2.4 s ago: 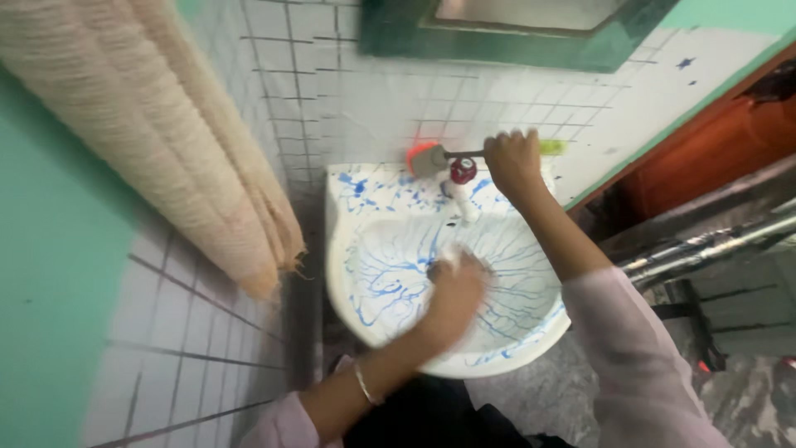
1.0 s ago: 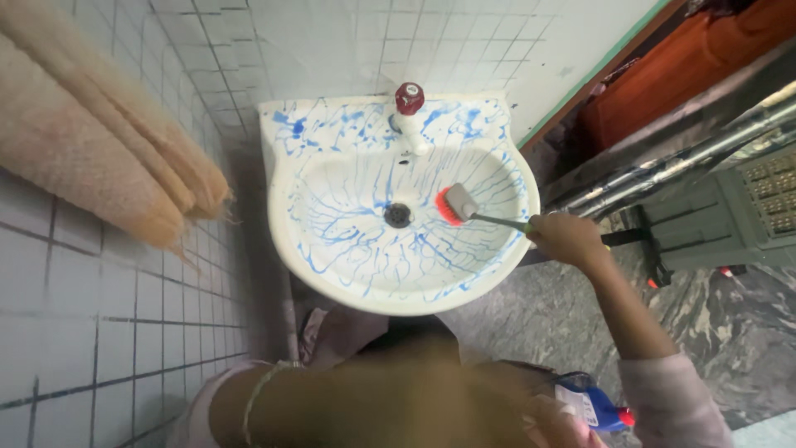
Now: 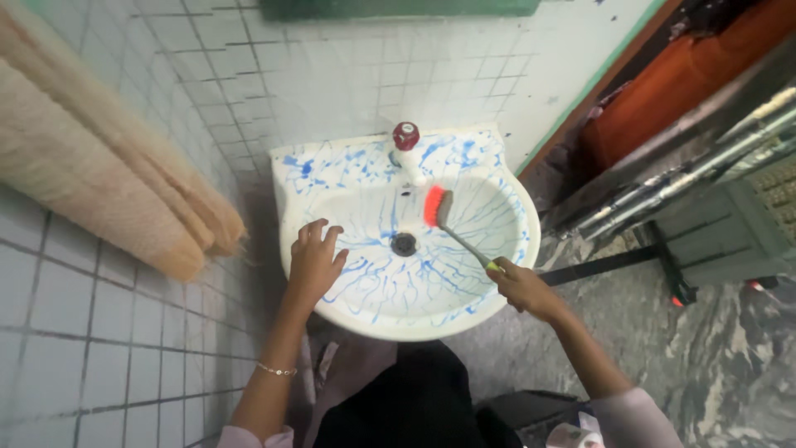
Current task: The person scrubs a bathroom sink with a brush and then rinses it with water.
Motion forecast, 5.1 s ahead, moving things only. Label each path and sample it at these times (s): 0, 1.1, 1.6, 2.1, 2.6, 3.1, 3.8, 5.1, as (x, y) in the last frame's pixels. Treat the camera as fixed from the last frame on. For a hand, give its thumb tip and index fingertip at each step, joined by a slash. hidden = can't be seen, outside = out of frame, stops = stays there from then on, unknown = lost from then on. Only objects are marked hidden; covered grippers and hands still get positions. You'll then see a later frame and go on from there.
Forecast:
scrub brush with red bristles and green handle: (463, 244) (519, 177) (501, 175) (477, 172) (431, 171) (432, 173) (428, 174) (441, 172)
left hand: (345, 251)/(340, 229) (335, 258)/(341, 241) (353, 254)/(361, 237) (370, 256)/(379, 242) (377, 253)/(384, 239) (372, 252)/(379, 238) (381, 266)/(388, 255) (400, 278)/(408, 266)
right hand: (493, 269)/(489, 271) (536, 205)/(550, 208) (507, 194)/(512, 198) (482, 193)/(485, 200) (450, 194)/(459, 202) (444, 200)/(455, 202) (441, 190)/(450, 195) (449, 189)/(455, 199)

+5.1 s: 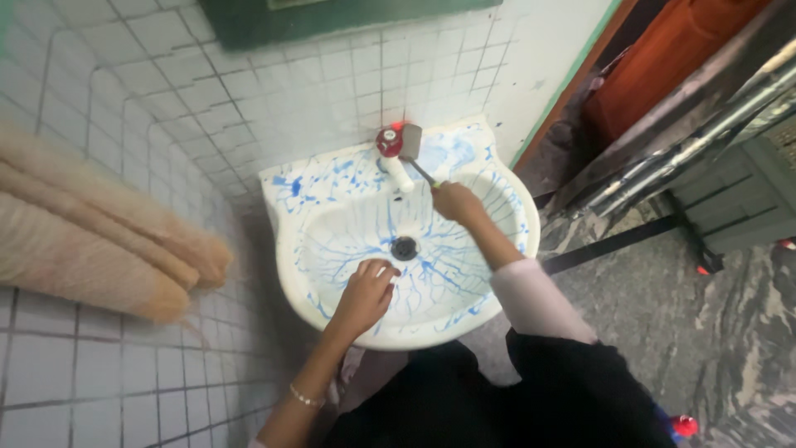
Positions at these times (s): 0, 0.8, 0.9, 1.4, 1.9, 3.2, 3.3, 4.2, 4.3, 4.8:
scrub brush with red bristles and green handle: (423, 172) (453, 173) (435, 180) (451, 192) (444, 192) (424, 196) (431, 190) (421, 163) (418, 167) (440, 149)
left hand: (390, 287)/(397, 274) (392, 273)/(398, 260) (392, 273)/(397, 261) (393, 273)/(400, 261) (391, 271)/(394, 246) (389, 190)/(392, 188) (385, 188)/(389, 185) (378, 190)/(380, 187) (380, 191)/(383, 187) (382, 191)/(386, 189)
right hand: (432, 188)/(441, 196) (463, 193)/(473, 199) (453, 201)/(462, 206) (467, 216)/(478, 222) (463, 217)/(471, 220) (440, 224)/(451, 228) (446, 222)/(458, 224) (434, 191)/(444, 194) (431, 193)/(438, 194) (480, 157)/(480, 139)

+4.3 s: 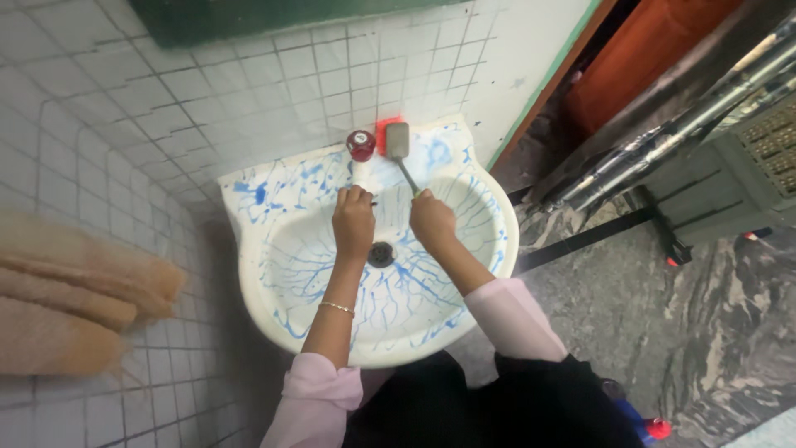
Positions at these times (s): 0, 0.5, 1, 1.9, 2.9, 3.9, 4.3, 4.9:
scrub brush with red bristles and green handle: (407, 174) (429, 159) (392, 140) (438, 124) (411, 135) (454, 132) (396, 144) (479, 131)
right hand: (420, 201)/(427, 202) (471, 168)/(472, 149) (383, 131)/(389, 146) (438, 111)/(439, 124) (405, 131)/(413, 140) (472, 112)/(462, 128) (398, 140)/(405, 151) (498, 119)/(486, 124)

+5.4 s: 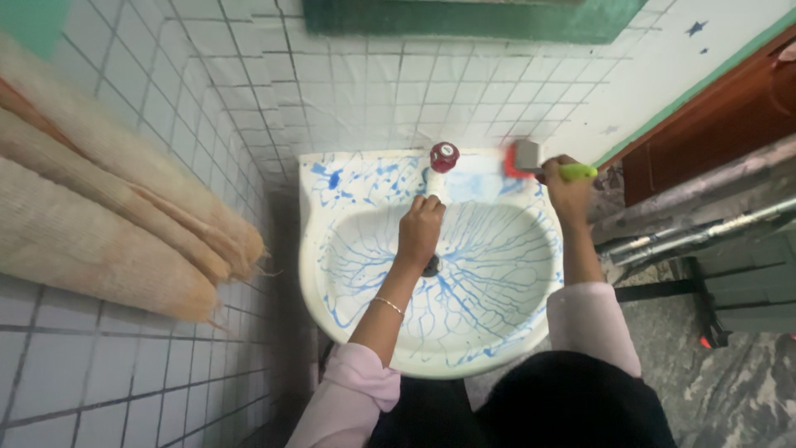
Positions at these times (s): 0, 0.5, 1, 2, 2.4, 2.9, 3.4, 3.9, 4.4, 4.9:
scrub brush with red bristles and green handle: (547, 167) (530, 161) (551, 180) (545, 180) (534, 171) (539, 176) (553, 188) (535, 174) (531, 190) (547, 184)
right hand: (551, 166)/(544, 169) (534, 156)/(528, 161) (561, 171)/(551, 175) (550, 180)/(545, 181) (535, 175)/(534, 175) (541, 168)/(536, 176) (558, 175)/(552, 181) (534, 171)/(533, 174) (531, 190)/(531, 192) (551, 175)/(551, 181)

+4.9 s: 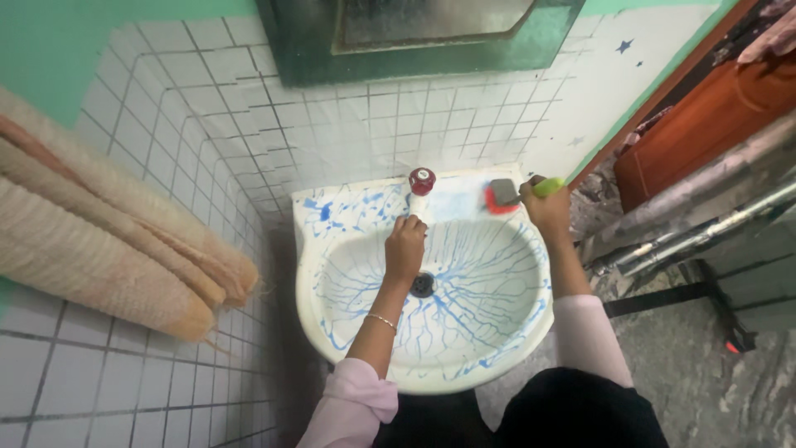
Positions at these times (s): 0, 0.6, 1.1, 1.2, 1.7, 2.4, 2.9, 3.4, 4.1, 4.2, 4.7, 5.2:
scrub brush with red bristles and green handle: (521, 194) (511, 191) (512, 198) (521, 199) (515, 192) (516, 191) (502, 191) (481, 206) (489, 198) (492, 197) (507, 190) (491, 177)
right hand: (523, 185)/(525, 191) (512, 189)/(510, 191) (512, 197)/(512, 198) (523, 194)/(521, 199) (513, 186)/(515, 188) (512, 191)/(516, 191) (489, 196)/(495, 196) (466, 216)/(475, 212) (471, 214)/(479, 204) (472, 220)/(483, 204) (500, 188)/(505, 188) (486, 168)/(491, 177)

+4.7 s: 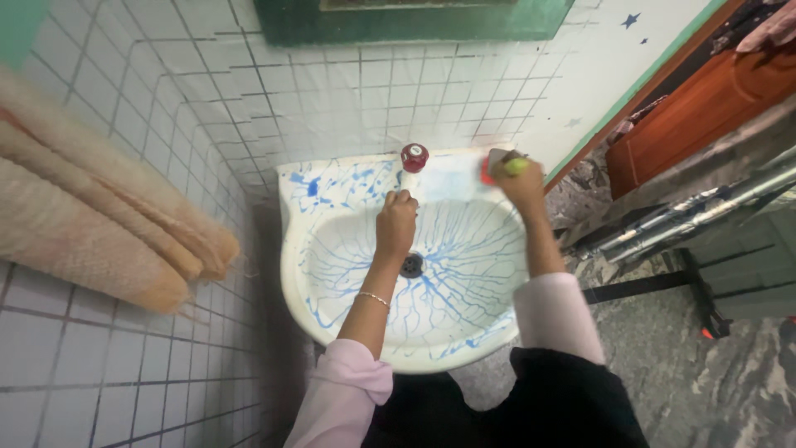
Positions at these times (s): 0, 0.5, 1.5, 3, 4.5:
scrub brush with red bristles and green handle: (504, 167) (488, 152) (467, 150) (456, 153) (436, 181)
right hand: (496, 164)/(502, 164) (483, 143)/(488, 152) (467, 142)/(469, 146) (450, 142)/(457, 144) (430, 192)/(431, 188)

